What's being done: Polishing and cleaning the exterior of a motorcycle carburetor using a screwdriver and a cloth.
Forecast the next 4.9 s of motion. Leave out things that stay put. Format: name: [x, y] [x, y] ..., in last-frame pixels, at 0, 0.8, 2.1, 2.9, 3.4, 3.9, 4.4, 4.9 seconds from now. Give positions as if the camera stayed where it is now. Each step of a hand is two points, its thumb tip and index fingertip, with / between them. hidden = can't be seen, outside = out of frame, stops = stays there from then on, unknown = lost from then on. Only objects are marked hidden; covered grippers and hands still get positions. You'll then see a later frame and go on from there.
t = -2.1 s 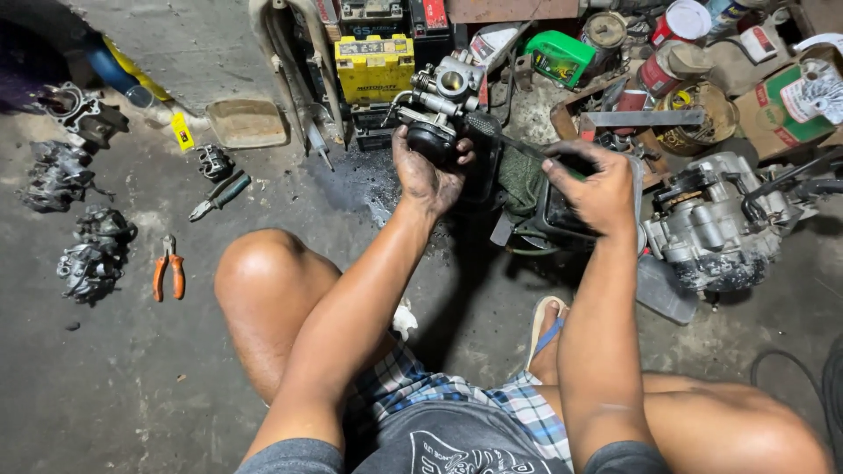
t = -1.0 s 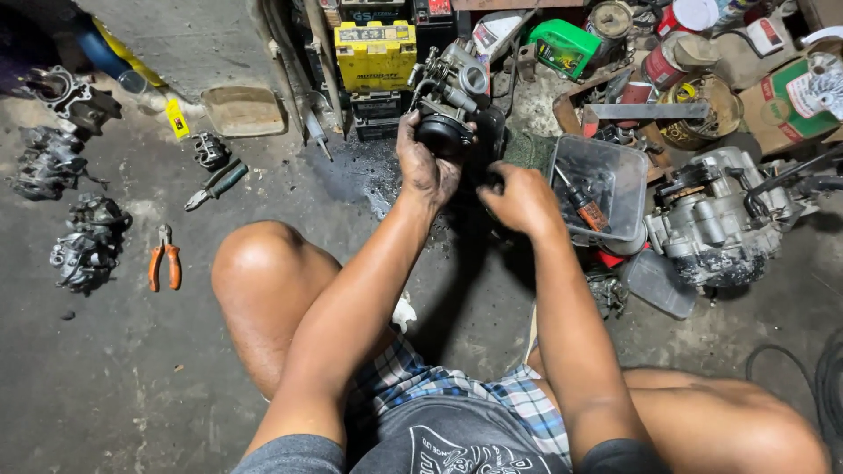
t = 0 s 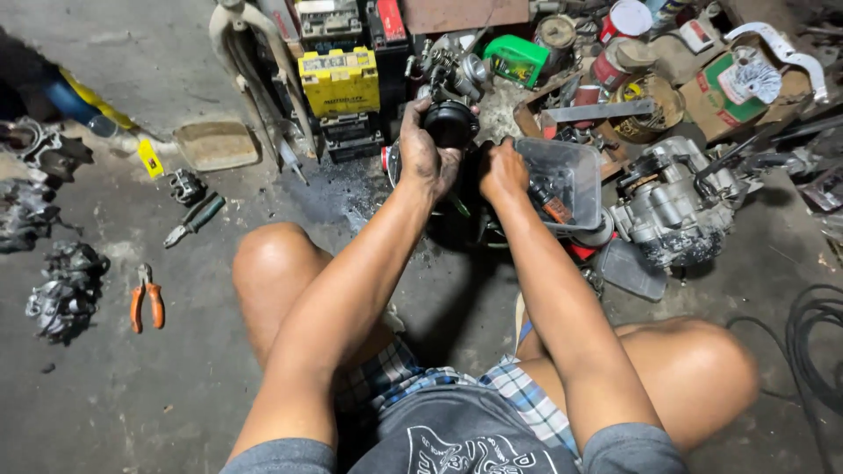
silver carburetor with black cap: [453, 95] [476, 103] [473, 139] [480, 138] [480, 145] [486, 165] [493, 168] [489, 161]
dark green cloth: [485, 165] [525, 145] [505, 161] [514, 161] [524, 124] [531, 142] [531, 146] [524, 138]
left hand: [434, 97]/[445, 102] [477, 118]/[450, 104] [471, 160]/[446, 112] [474, 164]/[453, 109] [468, 167]/[469, 113] [469, 182]/[483, 130] [483, 191]/[494, 134] [481, 172]/[485, 125]
right hand: [498, 175]/[499, 153] [559, 115]/[557, 115] [507, 139]/[505, 132] [513, 137]/[512, 131] [519, 127]/[517, 116] [512, 135]/[511, 125] [520, 126]/[515, 130] [514, 127]/[506, 126]

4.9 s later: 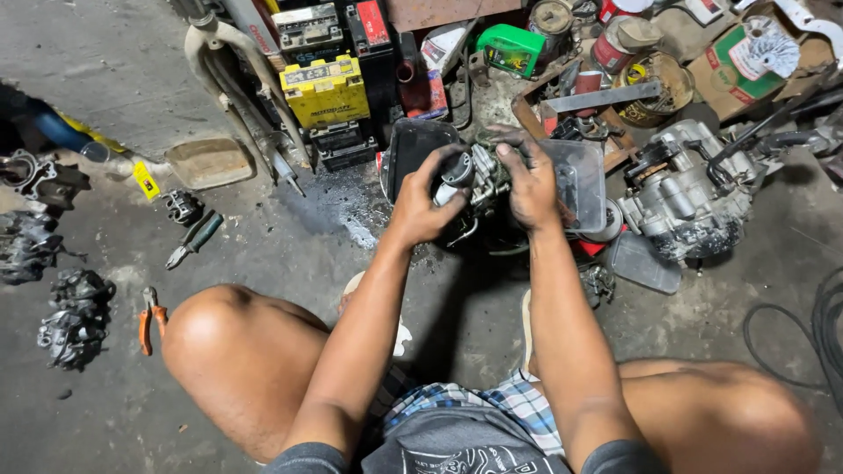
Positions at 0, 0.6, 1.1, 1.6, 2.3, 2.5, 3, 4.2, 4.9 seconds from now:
silver carburetor with black cap: [472, 182] [465, 163] [471, 165] [465, 174] [473, 176] [469, 168] [463, 158] [431, 133] [409, 129]
dark green cloth: [507, 153] [497, 147] [514, 156] [510, 148] [522, 149] [519, 150] [518, 152] [491, 146] [458, 169]
left hand: [464, 194]/[464, 145] [452, 177]/[441, 144] [451, 170]/[441, 138] [458, 204]/[447, 183] [458, 187]/[457, 151] [455, 180]/[452, 145] [449, 176]/[443, 142] [426, 143]/[419, 126] [405, 152]/[394, 136]
right hand: [496, 143]/[488, 142] [494, 148]/[496, 124] [517, 139]/[525, 127] [492, 155]/[509, 124] [506, 147]/[512, 131] [503, 144]/[510, 128] [517, 142]/[523, 127] [520, 144]/[522, 121] [424, 185]/[459, 129]

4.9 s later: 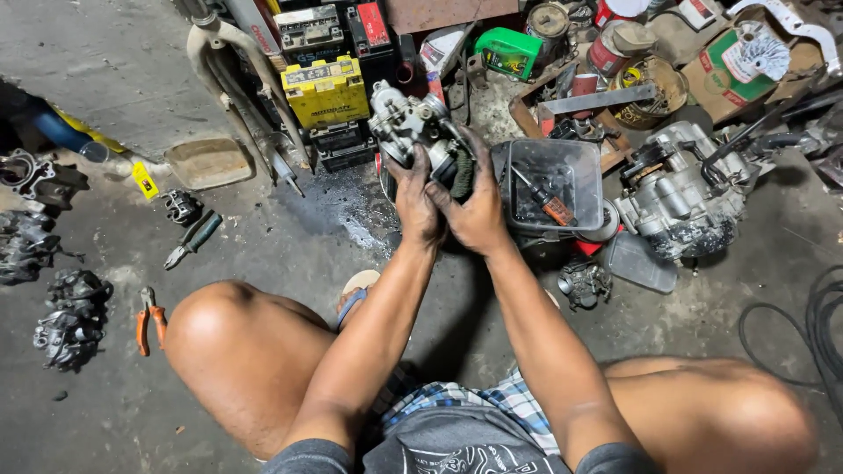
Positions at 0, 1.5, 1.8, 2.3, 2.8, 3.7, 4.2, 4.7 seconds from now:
silver carburetor with black cap: [412, 130] [469, 148] [459, 136] [447, 143] [442, 138] [446, 143] stops
dark green cloth: [461, 169] [522, 150] [527, 151] [487, 143] [508, 157] [484, 148] [523, 167] [490, 162]
left hand: [408, 152]/[397, 137] [443, 150]/[434, 131] [438, 138]/[429, 126] [452, 156]/[423, 129] [434, 150]/[411, 126] [446, 154]/[416, 127] [441, 148]/[418, 126] [456, 154]/[419, 128]
right hand: [427, 184]/[462, 129] [512, 146]/[519, 129] [538, 137]/[559, 121] [473, 158]/[472, 138] [535, 147]/[541, 133] [483, 163]/[480, 147] [572, 155]/[584, 146] [488, 156]/[497, 148]

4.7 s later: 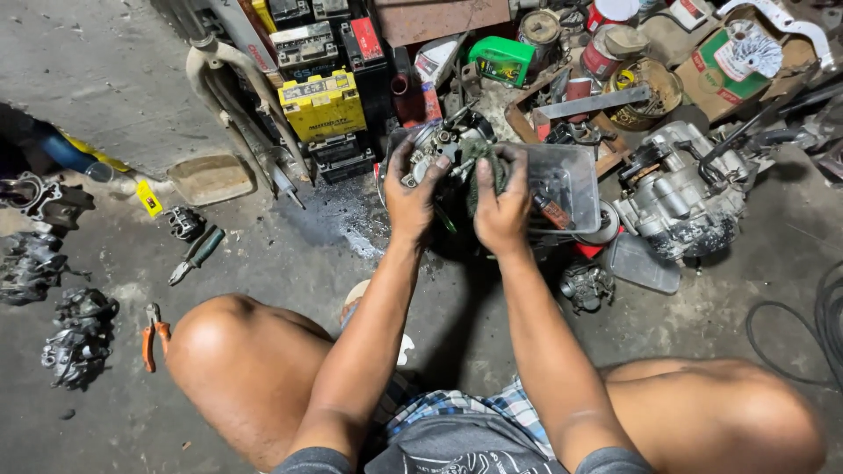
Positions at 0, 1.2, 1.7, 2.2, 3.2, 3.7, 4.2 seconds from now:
dark green cloth: [482, 169] [488, 177] [484, 179] [496, 180] [503, 180] [484, 171] [479, 172]
left hand: [449, 162]/[413, 138] [467, 180]/[429, 137] [463, 180]/[427, 138] [431, 157]/[414, 138] [417, 154]/[410, 138] [422, 151]/[422, 133] [434, 155]/[411, 138]
right hand: [479, 163]/[488, 154] [502, 172]/[516, 134] [488, 178]/[505, 126] [502, 157]/[539, 132] [512, 155]/[525, 133] [489, 169]/[499, 143] [476, 177]/[481, 140]

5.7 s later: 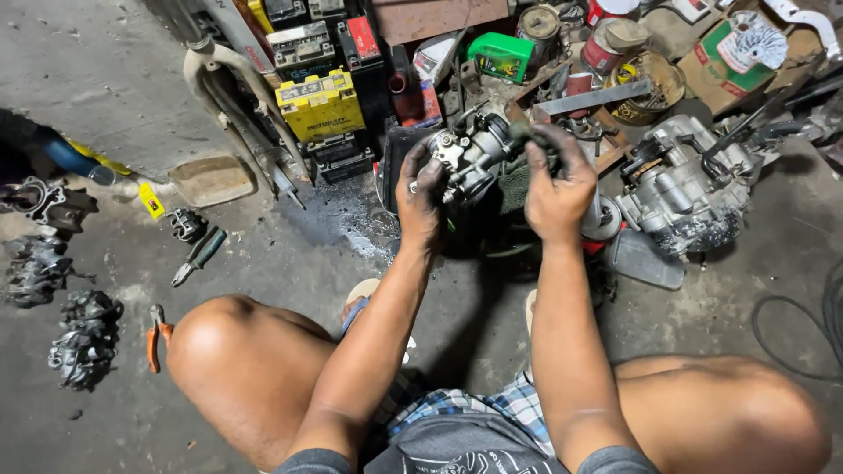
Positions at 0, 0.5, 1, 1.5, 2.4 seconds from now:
silver carburetor with black cap: [470, 155] [473, 175] [458, 168] [455, 163] [427, 149]
dark green cloth: [519, 171] [529, 159] [521, 157] [515, 164] [487, 181]
left hand: [434, 162]/[427, 138] [430, 164]/[442, 137] [407, 145]/[445, 145] [404, 143]/[444, 143] [387, 155]/[428, 150]
right hand: [531, 145]/[533, 129] [523, 145]/[518, 137] [519, 147]/[514, 137] [509, 151]/[504, 139] [484, 159]/[483, 148]

